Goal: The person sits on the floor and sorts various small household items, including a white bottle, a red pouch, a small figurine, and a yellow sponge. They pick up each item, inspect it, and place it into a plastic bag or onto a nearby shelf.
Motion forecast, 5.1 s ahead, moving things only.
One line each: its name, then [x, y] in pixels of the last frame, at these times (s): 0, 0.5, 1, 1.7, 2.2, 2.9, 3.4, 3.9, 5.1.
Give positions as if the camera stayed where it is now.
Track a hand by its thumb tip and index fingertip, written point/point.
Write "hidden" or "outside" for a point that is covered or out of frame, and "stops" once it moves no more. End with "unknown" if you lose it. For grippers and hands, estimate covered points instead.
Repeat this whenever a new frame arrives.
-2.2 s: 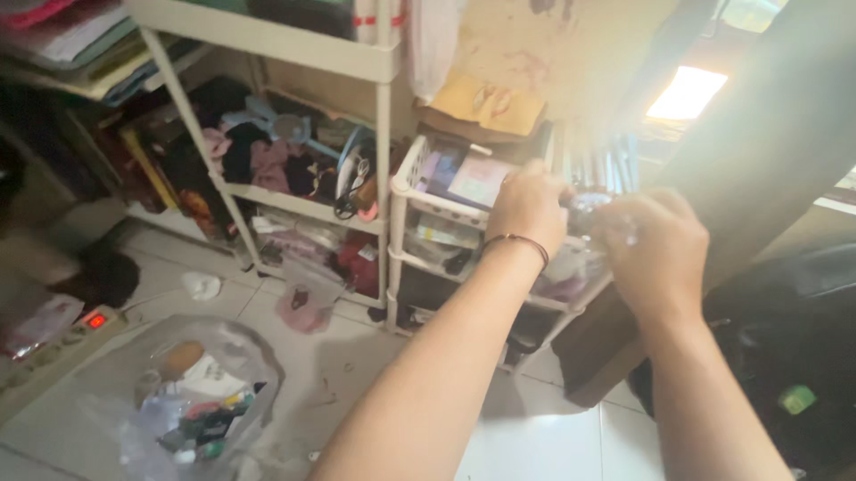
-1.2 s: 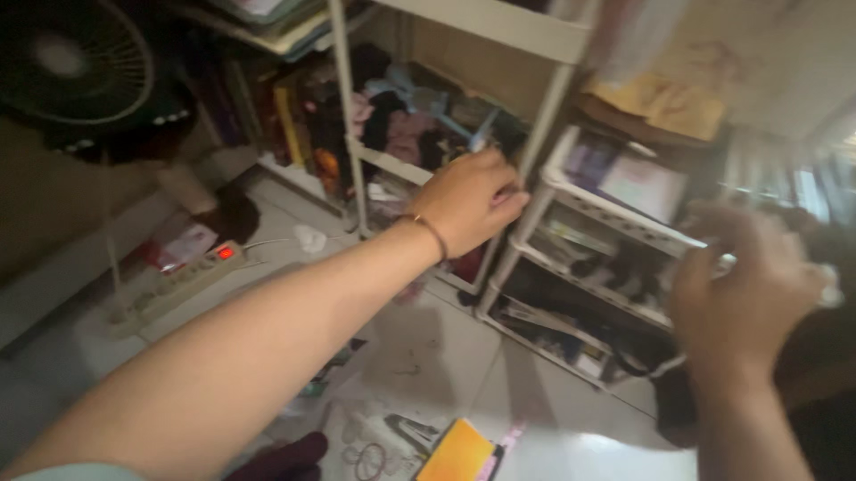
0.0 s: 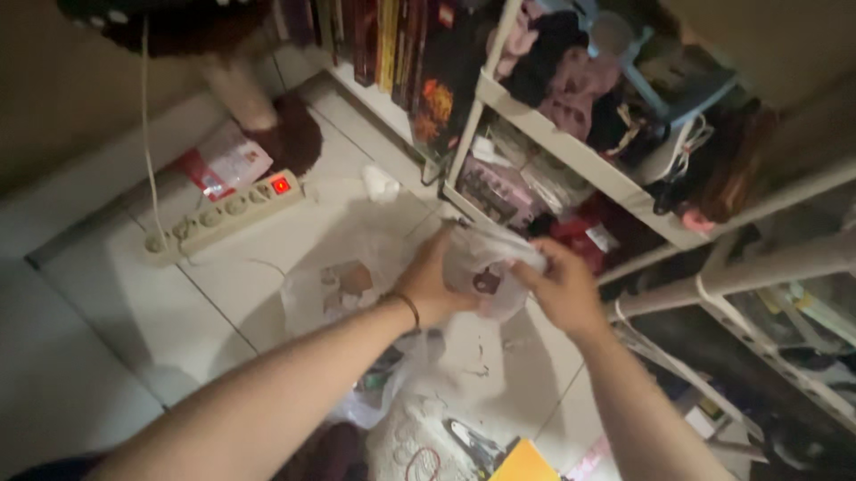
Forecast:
translucent drawstring pouch: [488, 270] [503, 298] [473, 322] [479, 321] [470, 312] [470, 307] [507, 325] [561, 351] [568, 373]
thin red hair tie: [424, 465] [424, 465] [424, 465] [424, 478] [448, 453] [483, 418] [480, 426] stops
left hand: [478, 303]/[451, 227] [518, 291]/[503, 288] [456, 281]/[462, 276] [468, 280]/[463, 295] [457, 267]/[450, 280] [453, 266]/[456, 286] [498, 276]/[487, 298] [564, 310]/[545, 331] [574, 392]/[561, 369]
right hand: [513, 268]/[517, 259] [520, 318]/[526, 301] [455, 459]/[440, 448] [441, 477]/[426, 459] [473, 438]/[471, 426] [486, 380]/[484, 375] [579, 371]/[561, 367] [576, 369]/[582, 354] [600, 367]/[602, 338]

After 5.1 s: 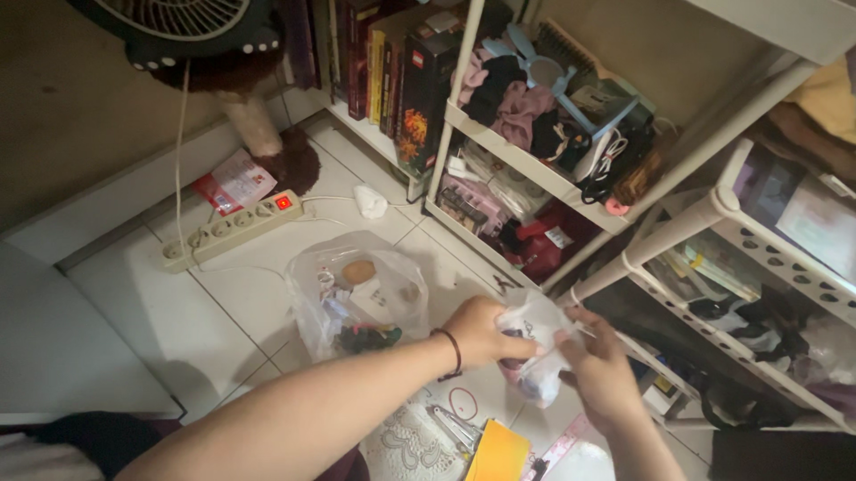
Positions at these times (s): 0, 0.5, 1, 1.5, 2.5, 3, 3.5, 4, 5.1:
translucent drawstring pouch: [535, 347] [522, 334] [512, 352] [529, 321] [529, 288] [504, 285] [530, 183] [534, 120] [636, 91]
left hand: [536, 354]/[527, 341] [517, 337]/[519, 305] [541, 313]/[533, 307] [547, 295]/[535, 288] [522, 244]/[507, 227] [519, 229]/[504, 234] [466, 148]/[486, 160] [517, 185]/[525, 159] [511, 186]/[522, 160]
right hand: [559, 338]/[562, 315] [547, 320]/[555, 325] [528, 337]/[498, 337] [541, 314]/[550, 310] [538, 290]/[545, 293] [501, 309]/[510, 291] [570, 221]/[576, 212] [560, 151]/[559, 138] [643, 104]/[643, 93]

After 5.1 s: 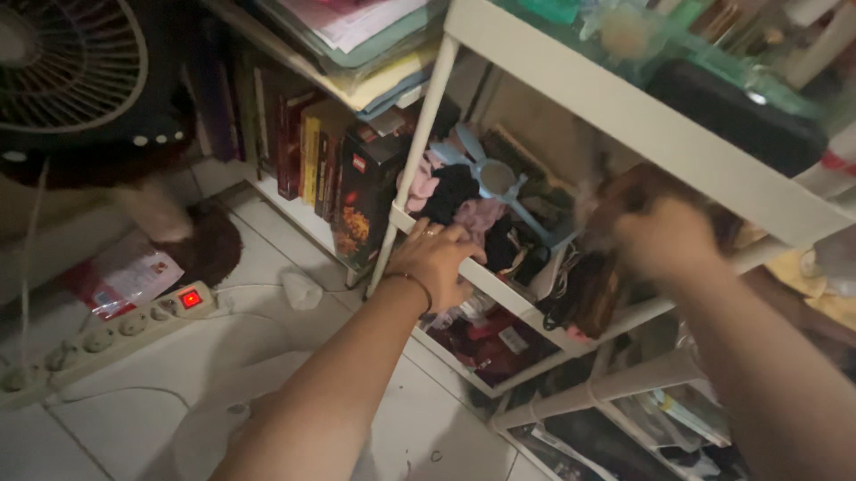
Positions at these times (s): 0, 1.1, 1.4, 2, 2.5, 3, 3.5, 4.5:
translucent drawstring pouch: [595, 207] outside outside [586, 33] [605, 32] hidden hidden hidden
left hand: [467, 291]/[478, 261] [528, 84]/[522, 73] [567, 8]/outside [555, 57]/[558, 33] [541, 62]/[562, 23] [498, 432]/[488, 397] outside outside
right hand: [603, 222]/[602, 208] [640, 20]/outside [623, 30]/[614, 8] [632, 72]/[615, 62] [664, 86]/outside outside/[609, 472] outside outside

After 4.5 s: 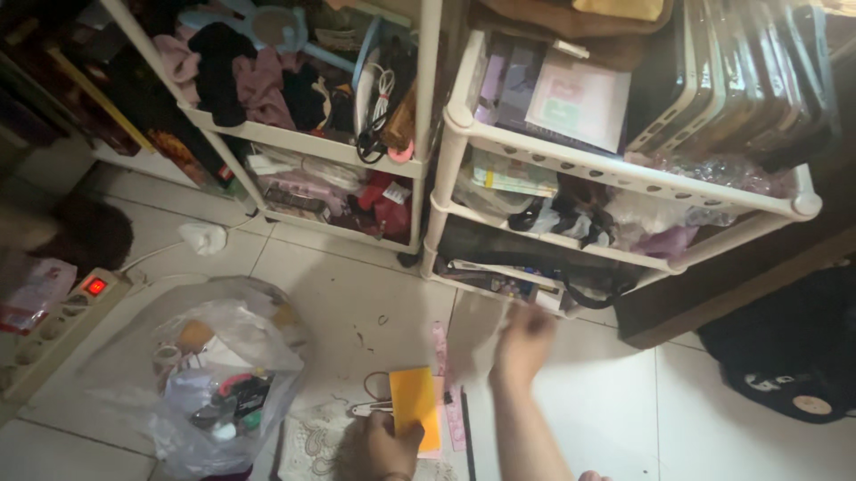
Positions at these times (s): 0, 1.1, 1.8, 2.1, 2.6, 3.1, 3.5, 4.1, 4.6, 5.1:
mint green tissue pack: [514, 175] [530, 173] [561, 220] [558, 312] [496, 372] [510, 368] stops
clear plastic bag with white and purple items: [649, 220] hidden [654, 260] [615, 350] [561, 423] [573, 411] stops
black case bundled with purple pouch: hidden hidden hidden hidden [561, 197] [580, 198] [570, 204] [558, 210] [538, 206] [553, 238]
left hand: [413, 429]/[389, 424] [503, 205]/[501, 177] [499, 261]/[562, 207] [501, 347]/[554, 320] [476, 403]/[498, 370] [571, 224]/[565, 194] [565, 174]/[521, 133] [557, 159]/[536, 135] [524, 137]/[508, 123] [549, 158]/[530, 136]
right hand: [524, 305]/[527, 306] [576, 190]/[591, 162] [574, 310]/[584, 286] [551, 378]/[557, 347] [504, 450]/[499, 419] [586, 213]/[610, 173] [559, 214]/[577, 193] [590, 169]/[595, 161] [555, 158]/[560, 144] [557, 191]/[559, 164]

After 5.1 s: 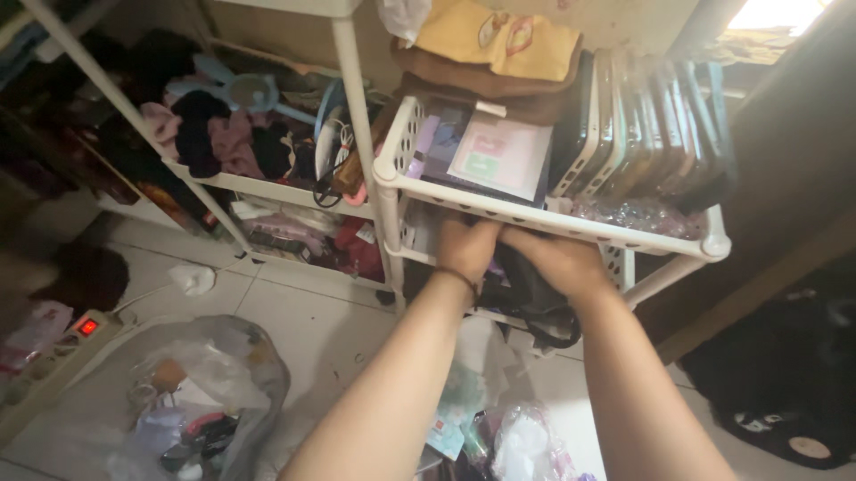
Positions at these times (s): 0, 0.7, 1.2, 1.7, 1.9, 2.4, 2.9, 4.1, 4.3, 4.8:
black case bundled with purple pouch: [524, 278] [518, 303] [462, 401] [451, 468] [451, 446] stops
white bottle: hidden hidden [518, 317] [495, 422] [514, 427] stops
translucent flat plastic box: hidden hidden [443, 230] [443, 230] [443, 230] hidden hidden hidden [479, 248] [418, 376]
left hand: [501, 204]/[488, 184] [497, 267]/[477, 239] [432, 379]/[430, 340] [449, 443]/[436, 408] [447, 410]/[413, 370] [501, 261]/[490, 217] [516, 254]/[481, 188] [507, 182]/[492, 158] [505, 197]/[492, 169] [427, 370]/[404, 331]
right hand: [507, 234]/[511, 209] [556, 224]/[569, 218] [532, 352]/[554, 321] [516, 447]/[531, 428] [596, 364]/[628, 359] [628, 285]/[652, 275] [536, 232]/[541, 213] [517, 235]/[527, 245] [531, 224]/[545, 236] [499, 265]/[497, 232]

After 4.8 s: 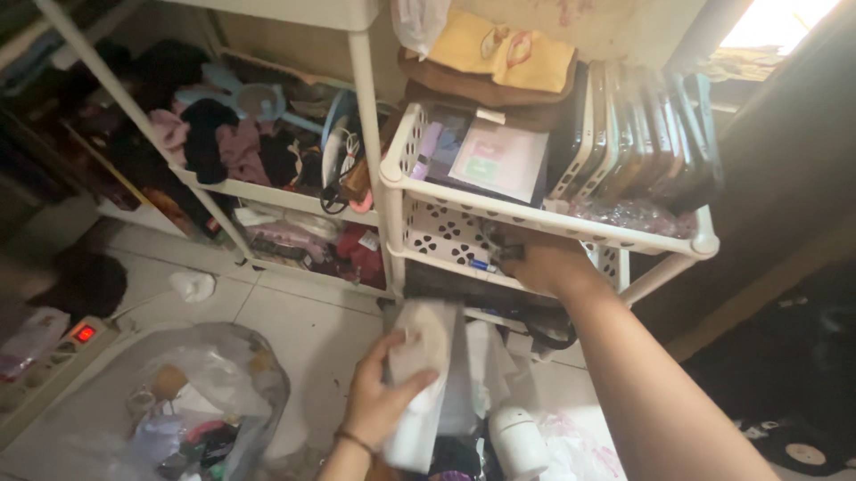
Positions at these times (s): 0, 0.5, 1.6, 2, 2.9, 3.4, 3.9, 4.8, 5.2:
translucent flat plastic box: [425, 381] [427, 439] [427, 439] [427, 439] [427, 439] [427, 439] [427, 439] [427, 439] hidden
red oval hair clip with white tag: hidden [524, 246] [504, 237] [477, 434] [485, 450] stops
small white case: hidden hidden hidden hidden hidden hidden hidden [519, 247] [479, 366]
left hand: [434, 374]/[410, 335] [448, 282]/[442, 276] [502, 257]/[497, 226] [467, 448]/[471, 428] [497, 219]/[493, 203] [507, 196]/[492, 168] [480, 200]/[462, 179] [529, 254]/[508, 228] [464, 333]/[466, 344]
right hand: [505, 267]/[502, 233] [468, 364]/[454, 329] [541, 269]/[549, 251] [463, 253]/[487, 224] [458, 355]/[457, 353] [505, 279]/[497, 277] [509, 201]/[515, 200] [552, 293]/[541, 261] [488, 379]/[478, 354]

